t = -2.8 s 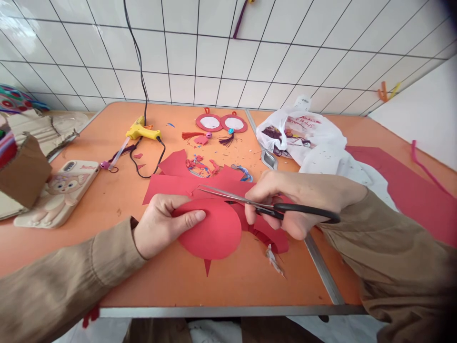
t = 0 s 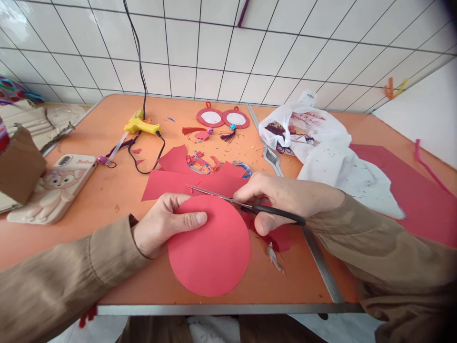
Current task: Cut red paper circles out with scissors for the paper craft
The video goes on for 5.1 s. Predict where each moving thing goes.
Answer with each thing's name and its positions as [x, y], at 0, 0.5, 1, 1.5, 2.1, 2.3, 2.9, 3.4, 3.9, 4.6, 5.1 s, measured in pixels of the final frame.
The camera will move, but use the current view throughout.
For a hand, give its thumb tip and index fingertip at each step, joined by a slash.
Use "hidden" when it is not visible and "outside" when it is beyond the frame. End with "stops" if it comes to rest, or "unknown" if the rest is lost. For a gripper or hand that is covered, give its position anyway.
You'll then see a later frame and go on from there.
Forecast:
red paper circle: [209, 245] [208, 246] [207, 247] [206, 245] [208, 242] [208, 243] [208, 242] [206, 240] [209, 232] [207, 185] [211, 165]
black-handled scissors: [246, 206] [247, 206] [250, 207] [251, 206] [255, 205] [255, 205] [255, 205] [266, 201] [233, 192] [246, 160] [256, 151]
left hand: [212, 213]/[216, 217] [211, 216]/[215, 218] [212, 216]/[216, 217] [210, 215]/[213, 214] [211, 218]/[213, 217] [213, 218]/[213, 217] [214, 220]/[212, 218] [213, 220]/[211, 218] [213, 216]/[214, 211] [197, 188]/[197, 201] [164, 161]/[197, 185]
right hand: [259, 245]/[258, 221] [259, 243]/[258, 222] [260, 241]/[263, 223] [262, 246]/[268, 220] [261, 242]/[275, 217] [263, 244]/[277, 216] [262, 239]/[273, 224] [268, 231]/[276, 219] [222, 217]/[224, 205] [227, 178]/[234, 170] [231, 163]/[242, 160]

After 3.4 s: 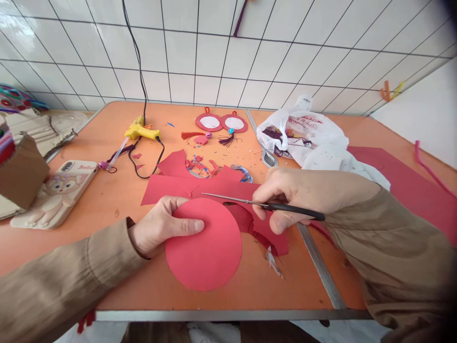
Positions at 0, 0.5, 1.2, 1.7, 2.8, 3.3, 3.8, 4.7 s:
red paper circle: [204, 244] [207, 237] [205, 189] [209, 169] [205, 202] [205, 205] [204, 206] [204, 209]
black-handled scissors: [263, 205] [230, 196] [243, 165] [252, 156] [253, 169] [248, 182] stops
left hand: [211, 224]/[209, 222] [210, 220]/[212, 215] [194, 193]/[195, 205] [163, 166]/[195, 190] [196, 202]/[195, 205] [194, 205]/[193, 208] stops
right hand: [265, 235]/[274, 223] [220, 221]/[222, 209] [224, 182]/[231, 174] [228, 168]/[239, 165] [257, 181]/[235, 182] [255, 201]/[235, 198] [252, 204]/[238, 204] [250, 208]/[237, 204]

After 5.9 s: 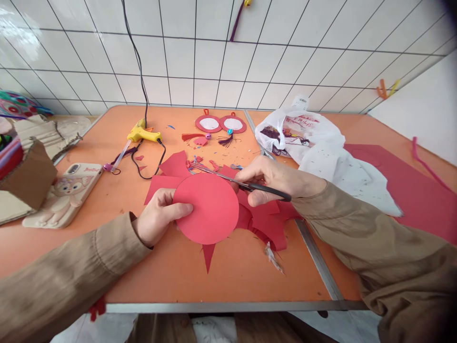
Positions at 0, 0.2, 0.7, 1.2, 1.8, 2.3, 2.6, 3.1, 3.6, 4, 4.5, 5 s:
left hand: [197, 206]/[196, 210] [197, 207]/[196, 209] [196, 208]/[196, 211] [197, 207]/[196, 211] [197, 208]/[195, 211] [197, 208]/[196, 212] [197, 208]/[196, 212] [199, 208]/[200, 212] [197, 194]/[196, 211] [195, 193]/[191, 212] stops

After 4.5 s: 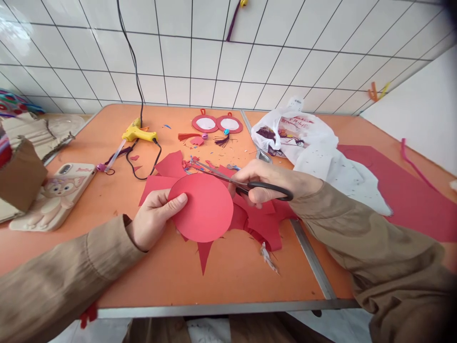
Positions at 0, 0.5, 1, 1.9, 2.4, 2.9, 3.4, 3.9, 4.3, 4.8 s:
black-handled scissors: [241, 185] [239, 184] [238, 185] [238, 186] [237, 186] [237, 186] [238, 186] [227, 179] stops
left hand: [189, 194]/[190, 213] [189, 193]/[191, 211] [190, 193]/[192, 211] [191, 194]/[192, 213] [192, 194]/[194, 214] [191, 194]/[193, 214] [190, 195]/[197, 205] [195, 202]/[201, 211] [199, 206]/[198, 212] [189, 190]/[190, 195]
right hand: [248, 201]/[235, 203] [244, 206]/[234, 203] [244, 207]/[234, 203] [245, 210]/[241, 204] [244, 211]/[239, 205] [243, 212]/[252, 202] [242, 211]/[243, 203] [219, 203]/[221, 194] [219, 193]/[226, 190] [216, 197]/[229, 194]

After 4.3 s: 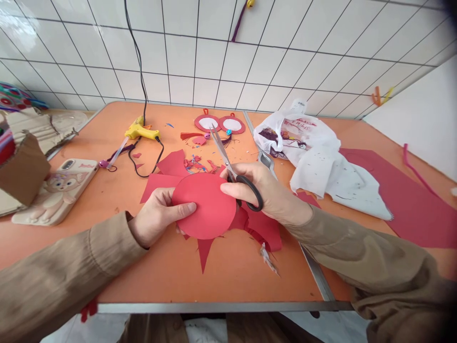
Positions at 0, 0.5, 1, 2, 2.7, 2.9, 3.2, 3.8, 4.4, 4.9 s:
red paper circle: [204, 206] [196, 201] [195, 200] [194, 199] [196, 201] [196, 203] [198, 203] [197, 191] stops
black-handled scissors: [233, 175] [232, 178] [236, 186] [241, 183] [240, 188] [240, 190] [240, 176] [242, 163] [238, 170] [236, 179]
left hand: [200, 204]/[199, 210] [191, 188]/[192, 193] [191, 189]/[190, 194] [190, 188]/[188, 193] [192, 190]/[191, 196] [191, 191]/[191, 196] [191, 190]/[192, 197] [183, 180]/[190, 189] [183, 180]/[185, 185] [183, 178]/[185, 184]
right hand: [221, 192]/[228, 189] [218, 196]/[231, 193] [230, 209]/[233, 203] [233, 201]/[240, 202] [234, 207]/[240, 206] [232, 209]/[238, 206] [233, 181]/[233, 194] [238, 155]/[231, 179] [232, 180]/[230, 185] [232, 194]/[228, 196]

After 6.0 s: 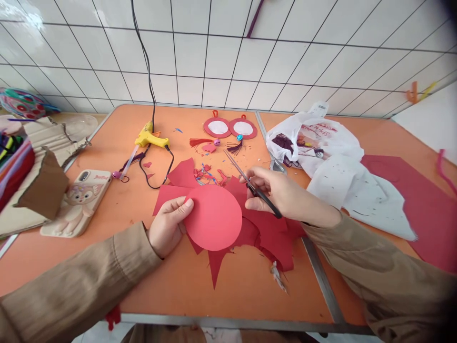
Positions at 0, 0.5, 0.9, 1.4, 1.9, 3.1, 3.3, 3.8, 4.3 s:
red paper circle: [212, 217] [176, 179] [162, 146] [189, 123] [169, 107] [197, 102] [207, 115] [204, 110] [211, 128]
black-handled scissors: [253, 188] [267, 172] [265, 171] [263, 165] [251, 198] [138, 225] stops
red paper offcut with round cutouts: [179, 191] [179, 191] [179, 191] [179, 191] [179, 191] [211, 203] [214, 199] [220, 194] hidden
left hand: [199, 201]/[201, 207] [168, 173]/[160, 176] [152, 148]/[138, 152] [168, 123]/[164, 123] [151, 107]/[157, 100] [178, 109]/[163, 105] [186, 117]/[173, 115] [184, 115]/[179, 109] [193, 128]/[189, 125]
right hand: [240, 208]/[245, 186] [261, 188]/[268, 171] [265, 181]/[269, 173] [264, 173]/[259, 164] [232, 218]/[235, 205] [225, 212]/[226, 199] [237, 203]/[227, 188] [250, 187]/[237, 176] unknown

